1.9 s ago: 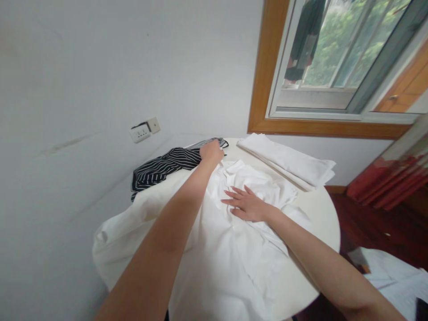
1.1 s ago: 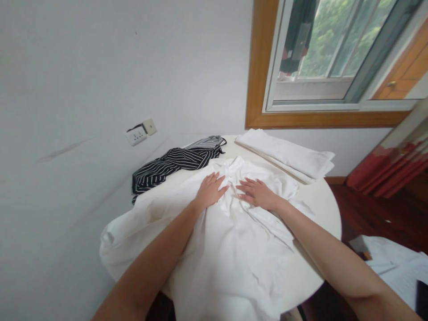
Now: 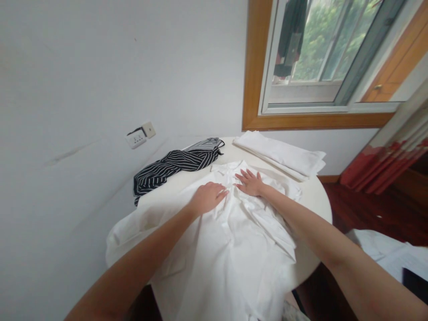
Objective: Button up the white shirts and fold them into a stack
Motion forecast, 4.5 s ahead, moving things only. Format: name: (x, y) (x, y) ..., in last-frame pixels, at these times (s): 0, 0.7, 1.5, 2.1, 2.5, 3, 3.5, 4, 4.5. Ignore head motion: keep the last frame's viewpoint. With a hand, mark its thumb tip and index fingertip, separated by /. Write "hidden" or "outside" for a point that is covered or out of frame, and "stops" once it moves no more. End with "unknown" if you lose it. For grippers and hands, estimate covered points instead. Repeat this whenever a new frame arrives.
left hand: (226, 190)/(226, 188) (228, 179)/(230, 169) (233, 182)/(235, 175) (231, 182)/(234, 176) (231, 182)/(233, 175) (230, 181)/(233, 175) (239, 185)/(234, 174) stops
right hand: (235, 184)/(236, 175) (246, 170)/(243, 167) (261, 181)/(265, 175) (269, 178)/(266, 177) (271, 210)/(263, 205) (252, 254)/(244, 243) (263, 239)/(254, 229) (289, 185)/(296, 185) (294, 167)/(294, 164)

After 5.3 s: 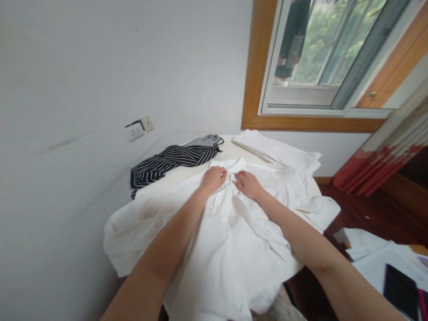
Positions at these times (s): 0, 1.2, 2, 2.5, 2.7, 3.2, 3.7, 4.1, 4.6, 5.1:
left hand: (226, 174)/(227, 174) (239, 208)/(236, 215) (204, 169)/(200, 174) (213, 175)/(210, 181) (215, 178)/(209, 183) (201, 166)/(197, 160) (222, 165)/(224, 160) (225, 171)/(223, 164) (226, 170)/(224, 161) (225, 171)/(225, 165)
right hand: (235, 182)/(235, 175) (235, 185)/(235, 177) (237, 187)/(226, 186) (237, 187)/(226, 186) (237, 187)/(226, 186) (237, 187)/(226, 186) (237, 188)/(226, 186) (242, 180)/(233, 178) (236, 171)/(238, 164) (236, 172)/(238, 165)

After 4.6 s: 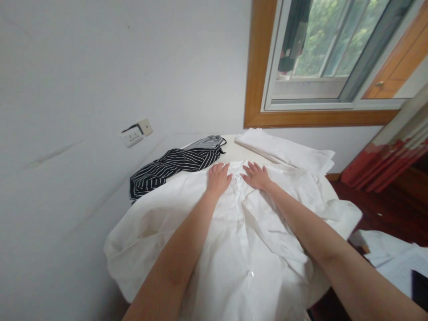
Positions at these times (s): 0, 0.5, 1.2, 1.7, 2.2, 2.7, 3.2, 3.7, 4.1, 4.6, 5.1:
white button-up shirt: (238, 237) (239, 235) (238, 223) (238, 225) (239, 224) (239, 226) stops
left hand: (231, 174)/(229, 164) (230, 175)/(229, 168) (230, 175)/(231, 167) (231, 176)/(234, 171) (229, 176)/(230, 174) (236, 176)/(234, 175) stops
right hand: (242, 174)/(243, 166) (241, 176)/(243, 167) (242, 174)/(237, 168) (240, 177)/(235, 170) (242, 176)/(239, 173) (243, 174)/(241, 171) (241, 174)/(240, 171) (241, 175)/(238, 172) (237, 177)/(238, 173) (241, 172)/(239, 172) (241, 176)/(238, 175)

